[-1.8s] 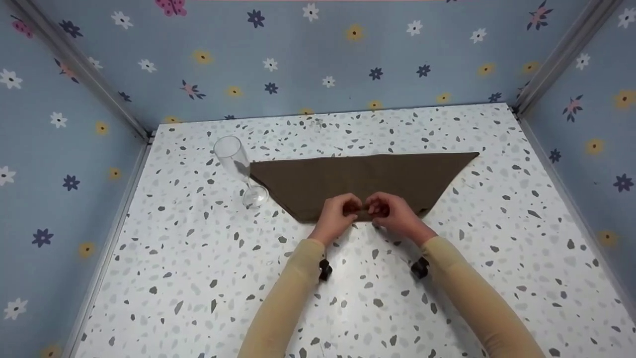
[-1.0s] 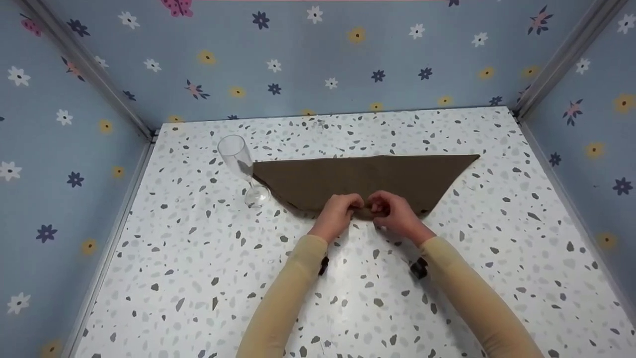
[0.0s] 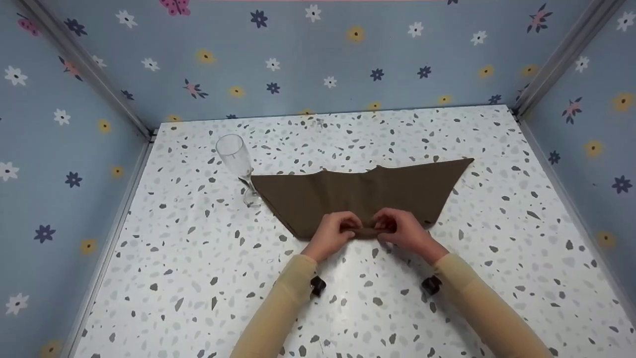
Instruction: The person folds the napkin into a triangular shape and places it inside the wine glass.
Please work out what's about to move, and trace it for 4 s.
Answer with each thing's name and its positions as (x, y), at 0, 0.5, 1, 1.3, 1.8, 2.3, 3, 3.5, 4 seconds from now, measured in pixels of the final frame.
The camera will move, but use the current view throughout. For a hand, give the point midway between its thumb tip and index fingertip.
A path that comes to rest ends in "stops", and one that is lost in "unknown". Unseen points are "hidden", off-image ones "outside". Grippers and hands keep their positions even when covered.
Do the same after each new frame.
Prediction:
left hand: (351, 224) (349, 225) (348, 220) (354, 223) (353, 224) (352, 219) (351, 217) (353, 215) (351, 210)

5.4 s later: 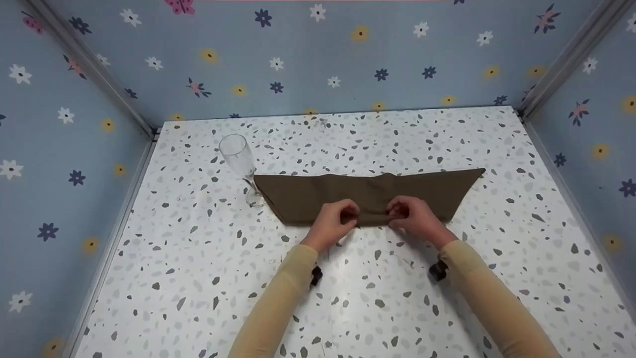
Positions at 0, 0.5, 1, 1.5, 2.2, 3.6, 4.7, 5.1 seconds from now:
brown cloth napkin: (368, 198) (368, 198) (368, 197) (367, 197) (367, 197) (367, 209) (361, 221) (359, 221)
left hand: (349, 212) (350, 214) (351, 210) (350, 206) (350, 205) (350, 225) (350, 239) (340, 237)

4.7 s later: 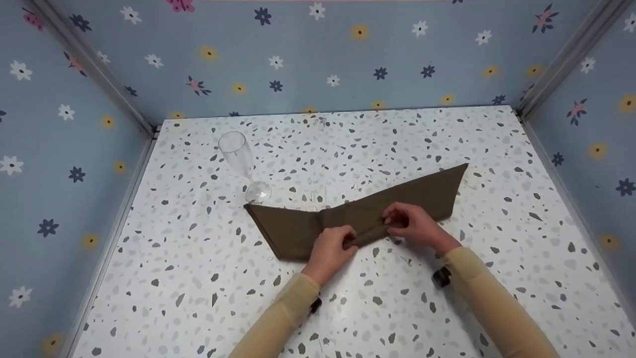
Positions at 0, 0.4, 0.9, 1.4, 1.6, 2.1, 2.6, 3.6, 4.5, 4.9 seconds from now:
left hand: (349, 236) (339, 234) (320, 219) (328, 221) (332, 223) (341, 226) (338, 221) (342, 221) (339, 215) (339, 213)
right hand: (379, 219) (376, 220) (368, 222) (369, 221) (368, 221) (368, 222) (368, 221) (367, 215) stops

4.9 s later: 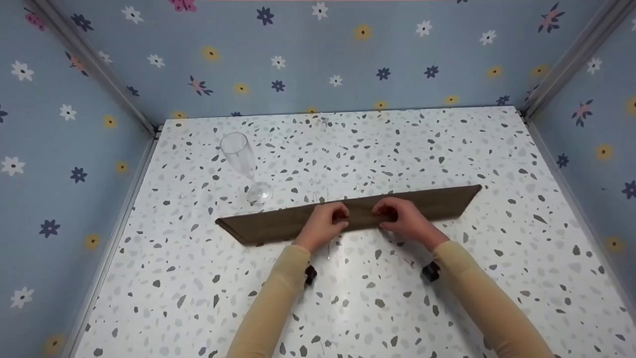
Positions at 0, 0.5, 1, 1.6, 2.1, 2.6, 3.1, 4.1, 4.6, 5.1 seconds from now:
left hand: (342, 215) (346, 213) (343, 213) (341, 210) (340, 206) (341, 211) (340, 208) (338, 201) stops
right hand: (370, 215) (369, 211) (369, 209) (371, 208) (370, 208) (370, 204) (371, 202) (369, 202) stops

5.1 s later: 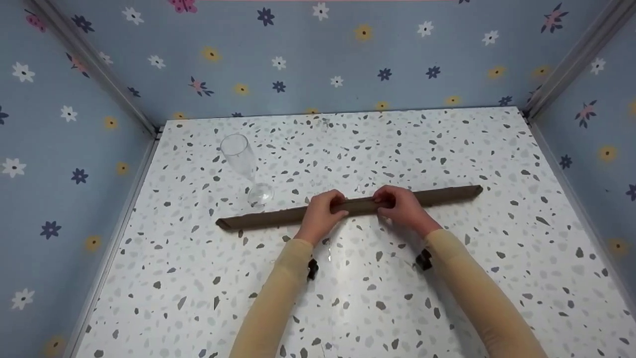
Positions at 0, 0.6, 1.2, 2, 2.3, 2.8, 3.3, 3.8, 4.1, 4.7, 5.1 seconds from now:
left hand: (340, 201) (340, 202) (339, 203) (342, 199) (350, 199) (349, 196) (350, 198) (347, 198) (349, 200) (353, 203) (353, 205)

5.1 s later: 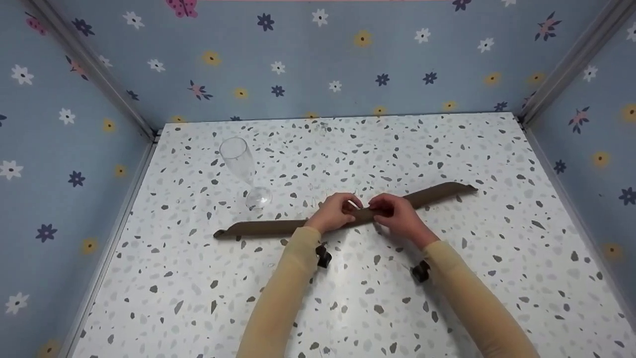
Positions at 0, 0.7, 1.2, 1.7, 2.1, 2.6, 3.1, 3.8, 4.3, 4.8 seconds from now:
brown cloth napkin: (363, 216) (367, 201) (372, 188) (375, 177) (375, 168) (371, 177) (377, 178) (371, 181) stops
left hand: (351, 209) (354, 193) (359, 180) (361, 169) (363, 159) (359, 158) (364, 150) (358, 148) (356, 142) (358, 141)
right hand: (365, 206) (370, 199) (374, 181) (375, 171) (380, 158) (381, 151) (381, 142) (375, 138) (370, 147) (366, 149)

